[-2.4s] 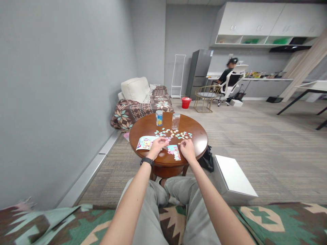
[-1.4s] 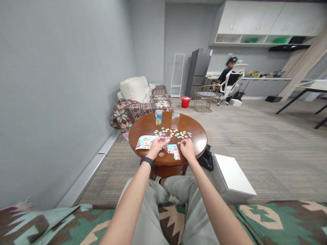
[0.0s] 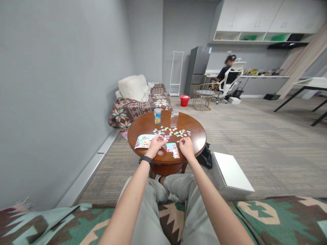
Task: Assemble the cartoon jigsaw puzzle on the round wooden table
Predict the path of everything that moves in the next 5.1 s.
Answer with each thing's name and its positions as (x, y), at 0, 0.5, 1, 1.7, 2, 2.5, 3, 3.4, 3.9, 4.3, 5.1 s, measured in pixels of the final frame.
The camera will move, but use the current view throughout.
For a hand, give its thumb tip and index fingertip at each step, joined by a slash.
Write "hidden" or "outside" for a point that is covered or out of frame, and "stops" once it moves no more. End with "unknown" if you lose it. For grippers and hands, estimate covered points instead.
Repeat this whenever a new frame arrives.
left hand: (169, 141)/(164, 140) (168, 139)/(165, 140) (168, 140)/(165, 141) (164, 141)/(164, 141) (161, 140)/(163, 141) (158, 146)/(155, 142) (158, 145)/(156, 140) (158, 145)/(156, 140) (158, 151)/(155, 144) (160, 147)/(155, 142) (160, 142)/(156, 137)
right hand: (182, 143)/(179, 144) (182, 143)/(180, 144) (184, 143)/(182, 142) (182, 144)/(179, 142) (181, 143)/(178, 142) (181, 143)/(179, 142) (182, 144)/(178, 144) (181, 144)/(176, 141) stops

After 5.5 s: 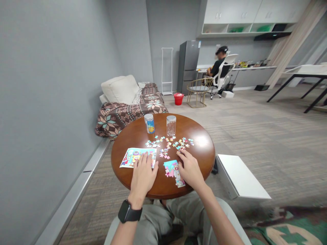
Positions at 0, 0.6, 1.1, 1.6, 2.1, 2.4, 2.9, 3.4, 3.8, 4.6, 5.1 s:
left hand: (155, 162)/(152, 155) (162, 168)/(165, 159) (160, 167)/(161, 159) (161, 169)/(161, 159) (162, 170)/(161, 161) (162, 170)/(162, 162) (161, 170)/(160, 163) (161, 170)/(160, 160) (162, 171)/(163, 164) stops
right hand: (181, 162)/(176, 153) (180, 162)/(173, 155) (182, 162)/(176, 156) (182, 161)/(175, 156) (181, 160)/(175, 157) (181, 161)/(174, 158) (182, 160)/(177, 159) (181, 160)/(176, 160) (180, 160)/(177, 159) (185, 161)/(180, 159) (184, 161)/(177, 161)

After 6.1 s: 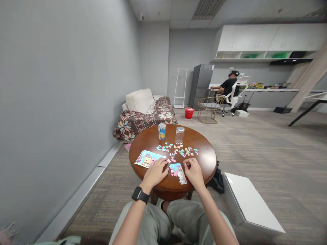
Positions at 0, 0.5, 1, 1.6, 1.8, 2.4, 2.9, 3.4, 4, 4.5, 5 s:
pink puzzle piece: hidden hidden hidden hidden hidden hidden (172, 161) (172, 162) (175, 173) stops
left hand: (167, 169)/(169, 163) (167, 168)/(170, 162) (166, 163)/(168, 158) (167, 160)/(168, 160) (168, 160)/(169, 162) (172, 167)/(172, 166) (172, 168)/(172, 167) (172, 164)/(172, 164) (175, 172)/(176, 174) (174, 174)/(177, 175) (175, 175)/(177, 176)

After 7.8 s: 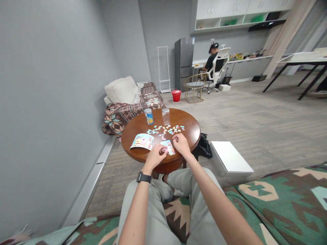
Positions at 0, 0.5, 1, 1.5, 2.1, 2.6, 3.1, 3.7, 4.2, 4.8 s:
left hand: (166, 152)/(167, 150) (165, 152)/(166, 147) (166, 150)/(166, 145) (166, 149)/(166, 145) (163, 148)/(166, 145) (159, 150)/(165, 145) stops

